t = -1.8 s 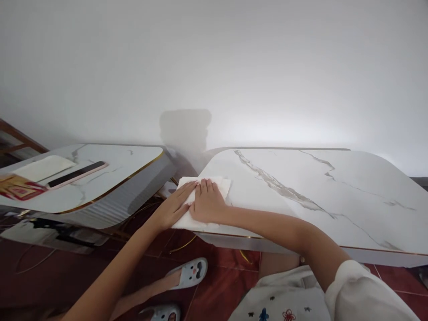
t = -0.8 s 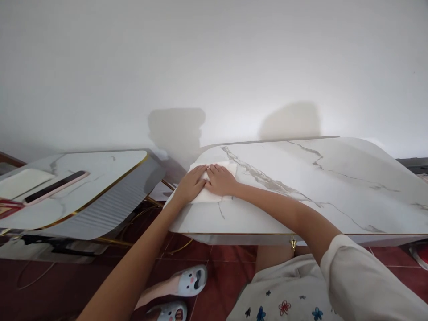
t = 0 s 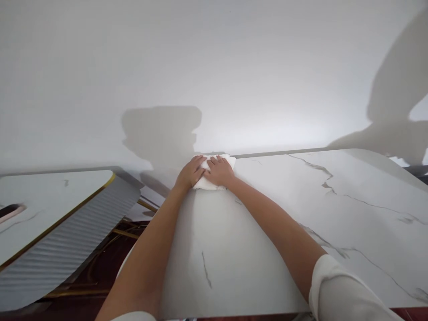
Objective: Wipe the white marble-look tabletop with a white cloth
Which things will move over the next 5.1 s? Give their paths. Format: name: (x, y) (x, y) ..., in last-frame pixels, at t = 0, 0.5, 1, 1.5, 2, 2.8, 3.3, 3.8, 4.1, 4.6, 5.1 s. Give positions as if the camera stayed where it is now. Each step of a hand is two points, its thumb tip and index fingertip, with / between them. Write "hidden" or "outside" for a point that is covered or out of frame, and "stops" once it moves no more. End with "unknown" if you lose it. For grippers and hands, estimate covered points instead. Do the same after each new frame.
white cloth: (213, 172) (224, 166) (219, 185) (203, 229) (209, 268) (227, 191) (228, 175) (237, 166) (244, 165) (238, 192) (218, 253)
left hand: (203, 169)/(208, 159) (217, 161)/(222, 153) (213, 179)/(219, 166) (192, 225)/(200, 201) (196, 260)/(204, 228) (221, 189)/(225, 174) (222, 171)/(226, 161) (233, 161)/(237, 154) (241, 160)/(245, 154) (233, 186)/(237, 174) (208, 246)/(214, 218)
right hand: (206, 170)/(208, 162) (218, 162)/(221, 154) (214, 182)/(218, 168) (191, 232)/(199, 205) (199, 274)/(203, 236) (223, 190)/(223, 176) (224, 173)/(223, 165) (234, 162)/(234, 156) (242, 162)/(243, 154) (235, 190)/(236, 176) (211, 254)/(213, 223)

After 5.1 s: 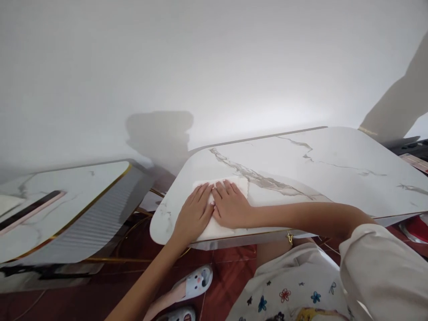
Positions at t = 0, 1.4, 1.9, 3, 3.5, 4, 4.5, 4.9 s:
white cloth: (218, 208) (237, 154) (243, 146) (251, 165) (239, 204) (260, 203) (260, 161) (255, 148)
left hand: (210, 203)/(214, 185) (231, 149)/(235, 143) (236, 142)/(240, 138) (245, 161)/(248, 153) (231, 196)/(234, 180) (254, 197)/(254, 180) (254, 157)/(256, 150) (250, 145)/(253, 139)
right hand: (213, 207)/(212, 188) (236, 149)/(236, 141) (240, 141)/(241, 136) (248, 162)/(248, 152) (234, 199)/(234, 181) (259, 200)/(253, 183) (259, 157)/(254, 149) (255, 145)/(251, 138)

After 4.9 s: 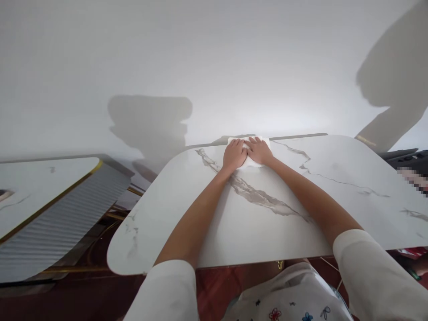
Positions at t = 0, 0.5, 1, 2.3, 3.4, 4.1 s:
white cloth: (248, 152) (257, 146) (266, 149) (258, 218) (271, 159) (279, 145)
left hand: (243, 149)/(247, 143) (253, 141)/(254, 138) (262, 144)/(264, 138) (252, 216)/(252, 194) (268, 157)/(269, 151) (276, 141)/(277, 138)
right hand: (249, 149)/(245, 141) (258, 141)/(254, 137) (267, 144)/(264, 137) (258, 220)/(253, 196) (273, 157)/(267, 147) (281, 142)/(274, 136)

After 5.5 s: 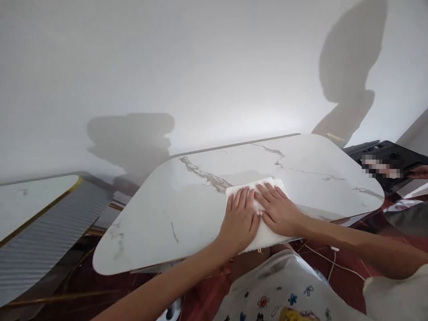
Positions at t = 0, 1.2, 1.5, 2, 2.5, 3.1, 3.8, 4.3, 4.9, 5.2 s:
white cloth: (261, 212) (260, 153) (257, 146) (270, 144) (272, 157) (274, 203) (296, 180) (280, 153) (283, 144) (285, 146)
left hand: (254, 211)/(253, 191) (258, 150)/(258, 143) (256, 143)/(255, 138) (270, 141)/(269, 135) (270, 156)/(268, 146) (270, 201)/(266, 182) (295, 179)/(289, 165) (278, 151)/(274, 143) (283, 141)/(279, 135) (285, 144)/(282, 136)
right hand: (260, 212)/(252, 193) (261, 150)/(257, 143) (260, 143)/(254, 137) (274, 141)/(270, 136) (274, 155)/(270, 147) (276, 201)/(267, 185) (298, 179)/(289, 166) (280, 151)/(274, 143) (283, 141)/(278, 136) (286, 143)/(282, 137)

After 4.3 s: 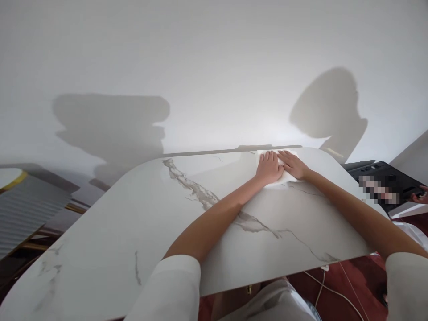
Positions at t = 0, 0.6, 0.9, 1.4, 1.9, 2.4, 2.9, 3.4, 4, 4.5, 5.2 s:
white cloth: (280, 166) (284, 156) (286, 159) (290, 183) (298, 226) (318, 228) (303, 187) (284, 161) (292, 155) (303, 176) (313, 231)
left hand: (279, 164)/(276, 154) (285, 154)/(281, 147) (287, 157)/(284, 148) (290, 183)/(285, 168) (296, 225)/(288, 199) (322, 229)/(310, 201) (305, 186)/(298, 170) (285, 158)/(282, 150) (295, 153)/(293, 146) (304, 175)/(301, 162) (317, 230)/(306, 203)
right hand: (281, 164)/(274, 155) (285, 153)/(279, 146) (288, 156)/(283, 148) (291, 182)/(283, 168) (299, 224)/(287, 201) (320, 226)/(309, 203) (306, 184)/(297, 171) (286, 158)/(279, 149) (294, 152)/(289, 145) (305, 173)/(298, 162) (317, 226)/(306, 203)

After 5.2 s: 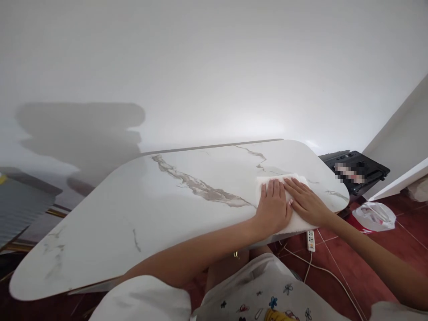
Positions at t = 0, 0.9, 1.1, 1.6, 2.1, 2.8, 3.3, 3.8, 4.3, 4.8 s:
white cloth: (286, 203) (290, 167) (283, 159) (276, 147) (286, 146) (306, 173) (315, 198) (326, 178) (299, 152) (254, 148)
left hand: (288, 202)/(281, 183) (293, 165)/(287, 155) (286, 157)/(283, 148) (278, 145)/(275, 139) (289, 144)/(287, 138) (310, 172)/(302, 159) (321, 198)/(314, 177) (331, 177)/(323, 163) (302, 150)/(300, 142) (255, 146)/(257, 140)
right hand: (290, 200)/(280, 181) (293, 164)/(286, 155) (286, 156)/(280, 148) (278, 145)/(273, 140) (289, 144)/(285, 138) (309, 171)/(302, 160) (320, 196)/(311, 179) (330, 175)/(322, 164) (303, 149)/(299, 143) (258, 145)/(254, 140)

